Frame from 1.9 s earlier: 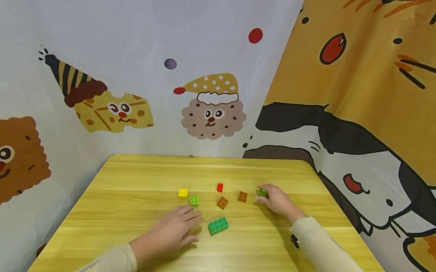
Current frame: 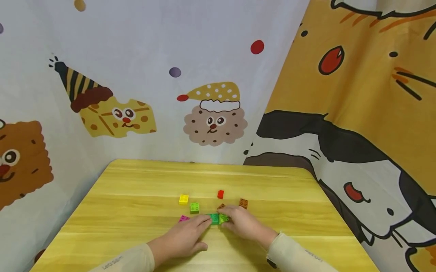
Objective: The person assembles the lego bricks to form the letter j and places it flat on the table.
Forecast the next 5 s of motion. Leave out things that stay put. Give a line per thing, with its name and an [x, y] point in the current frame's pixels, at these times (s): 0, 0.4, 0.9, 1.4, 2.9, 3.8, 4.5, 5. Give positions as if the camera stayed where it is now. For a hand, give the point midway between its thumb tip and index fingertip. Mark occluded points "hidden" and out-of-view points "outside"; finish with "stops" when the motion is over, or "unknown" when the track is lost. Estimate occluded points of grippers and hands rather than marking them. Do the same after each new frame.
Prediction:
lime green square brick: [223, 218] [220, 217] [222, 217] [222, 216] [217, 214] stops

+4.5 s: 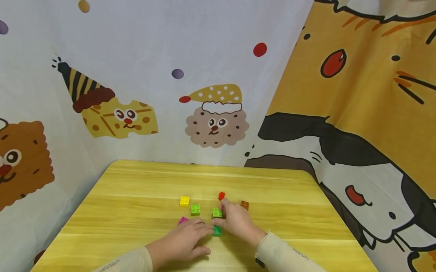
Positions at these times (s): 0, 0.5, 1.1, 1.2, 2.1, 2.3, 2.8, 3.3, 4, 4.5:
lime green square brick: [217, 213] [217, 213] [217, 215] [216, 214] [212, 215] [210, 220] [208, 224] [208, 224] hidden hidden
left hand: [213, 243] [208, 235] [206, 228] [213, 237] [218, 237] [214, 222] [213, 227] stops
right hand: [217, 218] [217, 218] [217, 219] [216, 220] [216, 219] [214, 220] [225, 212] [218, 231] [217, 229] [222, 212]

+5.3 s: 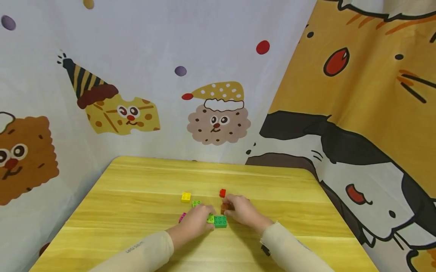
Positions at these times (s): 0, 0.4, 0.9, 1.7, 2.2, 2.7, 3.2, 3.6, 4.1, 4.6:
brown square brick: [225, 208] [227, 217] [227, 217] [227, 218] [227, 220] hidden hidden hidden hidden hidden
brown square brick: [246, 202] [246, 202] [246, 202] [243, 202] [228, 213] [226, 215] stops
right hand: [224, 209] [225, 220] [224, 221] [241, 203] [226, 215] [225, 216] [225, 216] [225, 216] [224, 222] [224, 223]

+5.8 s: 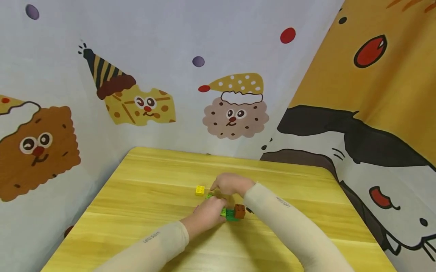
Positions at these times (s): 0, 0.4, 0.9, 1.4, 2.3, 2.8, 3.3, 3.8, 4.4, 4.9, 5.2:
yellow square brick: [200, 190] [202, 190] [243, 194] [242, 204] [238, 207] [240, 204] [239, 204] [237, 204] hidden hidden hidden
magenta square brick: hidden hidden hidden hidden hidden hidden [200, 210] [219, 194] [239, 201] stops
left hand: [227, 216] [228, 216] [228, 215] [228, 215] [228, 214] [226, 213] [206, 210] [224, 199] [243, 209] [243, 209] [242, 199]
right hand: [214, 189] [210, 190] [246, 197] [239, 206] [236, 205] [237, 202] [237, 207] [234, 214] [234, 216] [235, 217] [233, 214]

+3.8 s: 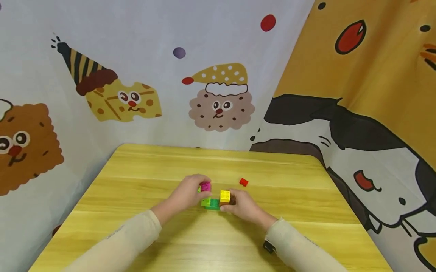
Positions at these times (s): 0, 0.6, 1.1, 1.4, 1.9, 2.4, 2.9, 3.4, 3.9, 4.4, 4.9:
yellow square brick: [225, 196] hidden hidden hidden [222, 202] [222, 202] [221, 203] [220, 203] [221, 203] [220, 204] [217, 203]
magenta square brick: [206, 187] [226, 193] [225, 194] [223, 192] [223, 194] [223, 195] [223, 199] [223, 199] [223, 199] [220, 199] [218, 199]
lime green square brick: hidden hidden hidden hidden [201, 192] [198, 190] [222, 188] [221, 191] [223, 193] [222, 194] [218, 192]
left hand: [212, 191] [230, 200] [230, 200] [229, 191] [204, 190] [200, 192] [228, 191] [228, 195] [228, 195] [227, 195] [208, 197]

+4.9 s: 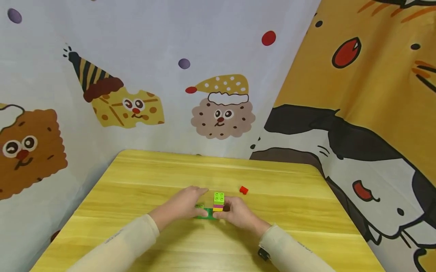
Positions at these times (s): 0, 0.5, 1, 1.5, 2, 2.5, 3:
long dark green brick: [208, 214] [205, 214] [203, 213] [203, 225] stops
lime green square brick: [200, 206] [196, 208] [196, 207] [197, 217] stops
left hand: [209, 203] [200, 209] [201, 212] [202, 224] [204, 224] [192, 217] [196, 224]
right hand: [215, 214] [214, 207] [216, 196] [213, 198] [219, 193] [241, 192] [239, 187]

